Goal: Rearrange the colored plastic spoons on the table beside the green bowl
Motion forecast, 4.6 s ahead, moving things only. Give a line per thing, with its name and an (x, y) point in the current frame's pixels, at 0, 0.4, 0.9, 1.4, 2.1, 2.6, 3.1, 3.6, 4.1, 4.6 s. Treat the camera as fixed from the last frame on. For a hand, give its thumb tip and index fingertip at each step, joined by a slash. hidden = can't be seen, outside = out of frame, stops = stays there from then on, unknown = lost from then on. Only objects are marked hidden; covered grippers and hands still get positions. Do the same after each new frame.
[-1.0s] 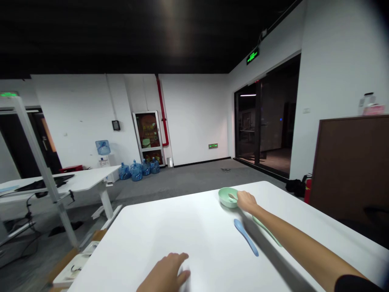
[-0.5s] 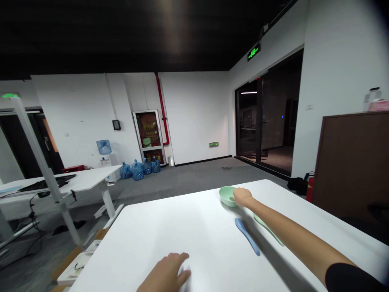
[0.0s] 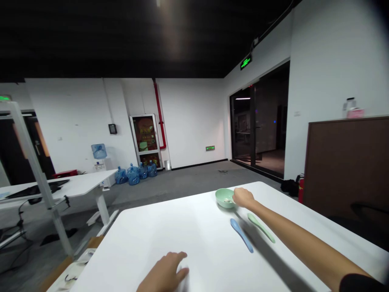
beige plastic spoon: (229, 200) (233, 202) (233, 202) (233, 202) (233, 202) (233, 202) (229, 201) (227, 200) (226, 198) (224, 228)
right hand: (236, 197)/(236, 196) (243, 213)/(245, 215) (242, 232)/(245, 229) unknown

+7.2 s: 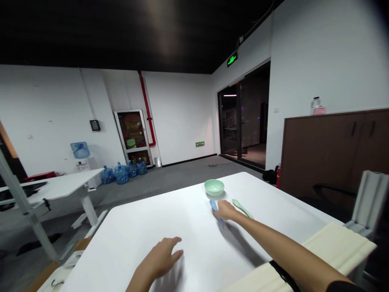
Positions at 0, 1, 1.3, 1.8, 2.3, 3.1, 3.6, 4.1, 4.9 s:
blue plastic spoon: (216, 209) (205, 220) stops
right hand: (217, 213)/(219, 212) (201, 211)/(207, 213) (213, 203)/(214, 198) (221, 212)/(221, 199) (221, 213)/(222, 201) (220, 203)/(221, 199) (218, 218)/(223, 216) stops

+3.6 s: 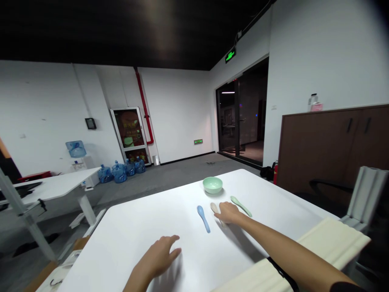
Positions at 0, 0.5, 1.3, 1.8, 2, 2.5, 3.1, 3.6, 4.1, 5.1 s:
beige plastic spoon: (217, 213) (217, 212) (216, 212) (216, 210) (215, 210) (215, 206) (211, 195) (215, 186) (220, 184) (215, 186)
right hand: (217, 216)/(222, 214) (219, 220)/(223, 216) (219, 217)/(222, 215) (218, 215)/(222, 214) (219, 214)/(221, 213) (218, 211)/(222, 212) (215, 201)/(219, 205) (220, 189)/(223, 192) (224, 187)/(227, 189) (216, 186)/(218, 184)

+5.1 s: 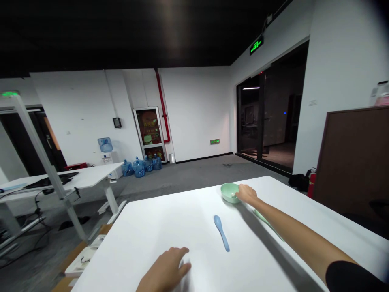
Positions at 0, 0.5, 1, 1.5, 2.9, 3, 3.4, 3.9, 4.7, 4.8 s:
right hand: (237, 194)/(240, 192) (236, 192)/(240, 193) (244, 208)/(243, 199) (247, 222)/(245, 207) (249, 222)/(247, 212) (249, 222)/(247, 212) (247, 200)/(249, 199) (240, 192)/(244, 194) (232, 196)/(237, 192) (233, 193)/(238, 191)

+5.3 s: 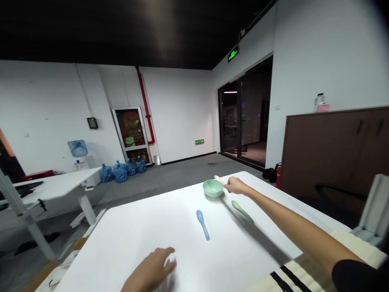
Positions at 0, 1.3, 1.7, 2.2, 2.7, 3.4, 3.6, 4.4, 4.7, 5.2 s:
beige plastic spoon: (221, 181) (212, 214) (212, 214) (212, 216) (211, 217) (212, 219) stops
right hand: (225, 188)/(229, 193) (218, 224)/(223, 229) (218, 225)/(223, 230) (220, 227)/(224, 233) (220, 230)/(223, 235) (219, 231)/(222, 235) (219, 231)/(222, 235) (220, 233)/(223, 238) (220, 233)/(222, 237) (217, 224)/(221, 226)

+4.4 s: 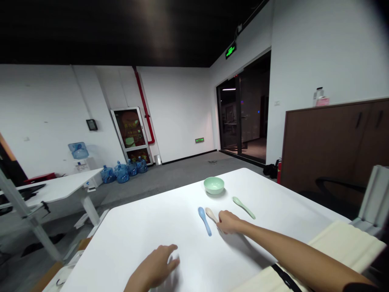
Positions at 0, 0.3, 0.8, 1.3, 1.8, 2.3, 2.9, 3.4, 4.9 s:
right hand: (221, 228)/(224, 233) (221, 228)/(223, 232) (218, 220)/(222, 221) (219, 222)/(222, 223) (218, 225)/(221, 228) (216, 227)/(221, 230) (216, 227)/(221, 230) (215, 218)/(222, 224) (223, 214)/(225, 210)

